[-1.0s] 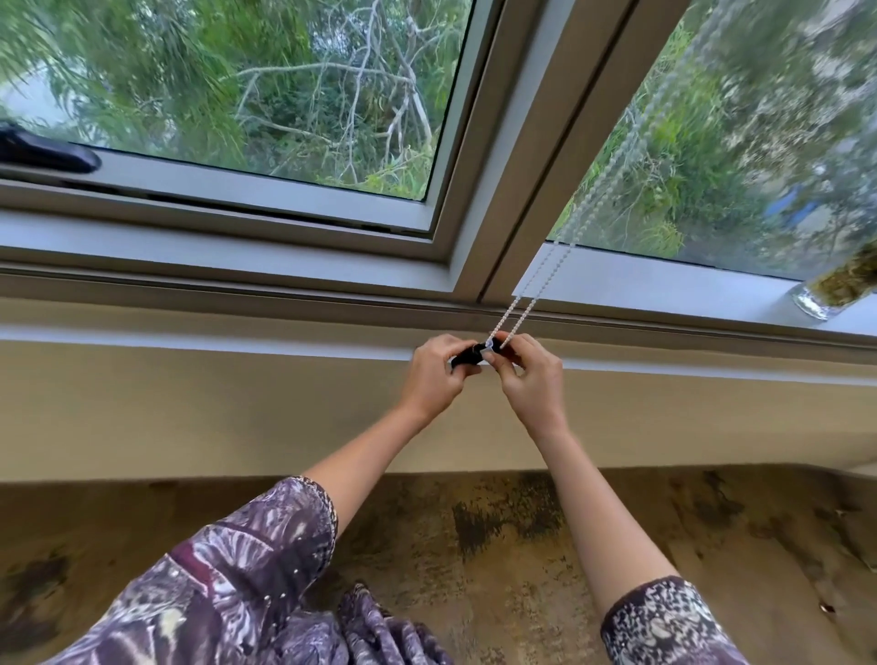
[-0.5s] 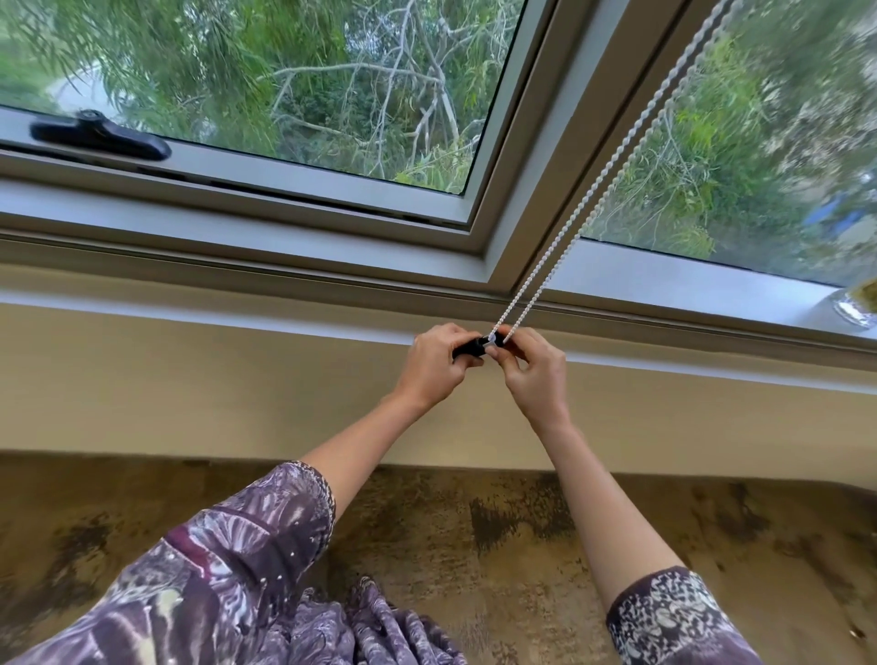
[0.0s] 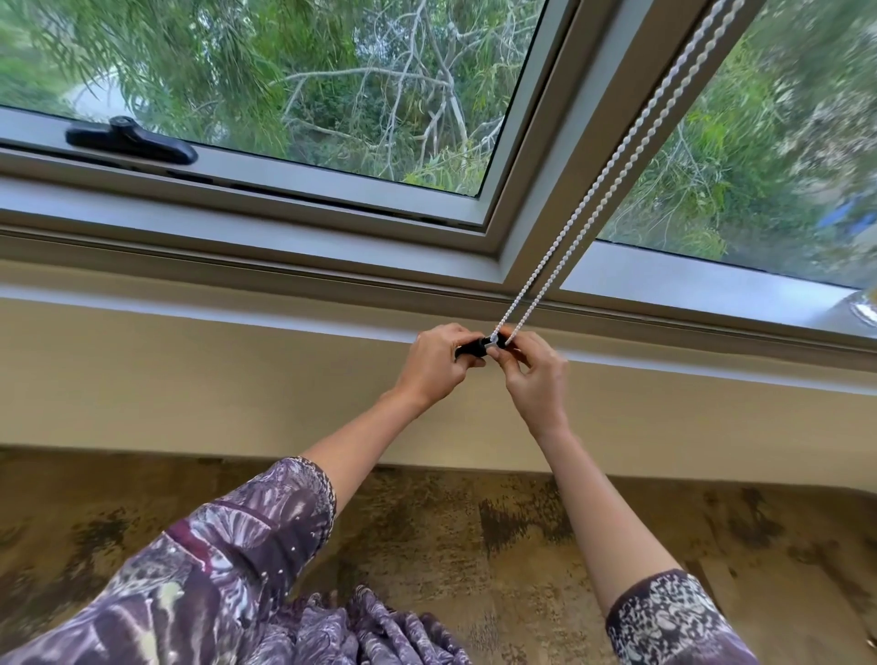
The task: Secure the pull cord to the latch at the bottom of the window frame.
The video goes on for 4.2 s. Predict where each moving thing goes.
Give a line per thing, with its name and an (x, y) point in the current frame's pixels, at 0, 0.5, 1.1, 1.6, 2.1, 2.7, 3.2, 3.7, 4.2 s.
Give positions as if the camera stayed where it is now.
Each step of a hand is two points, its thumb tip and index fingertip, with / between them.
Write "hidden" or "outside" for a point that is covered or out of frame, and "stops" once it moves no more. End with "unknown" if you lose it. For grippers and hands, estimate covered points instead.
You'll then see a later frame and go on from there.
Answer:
white beaded pull cord: (606, 185) (608, 179) (599, 180) (600, 179) (602, 179) (592, 175) (598, 175) (596, 166) (596, 148)
right hand: (492, 348)/(494, 335) (487, 349)/(488, 337) (489, 350)/(489, 338) (490, 348)/(493, 339) (492, 346)/(495, 338) (488, 343)/(491, 339) (492, 344)/(489, 341) (480, 340)/(481, 327) (472, 339)/(475, 331)

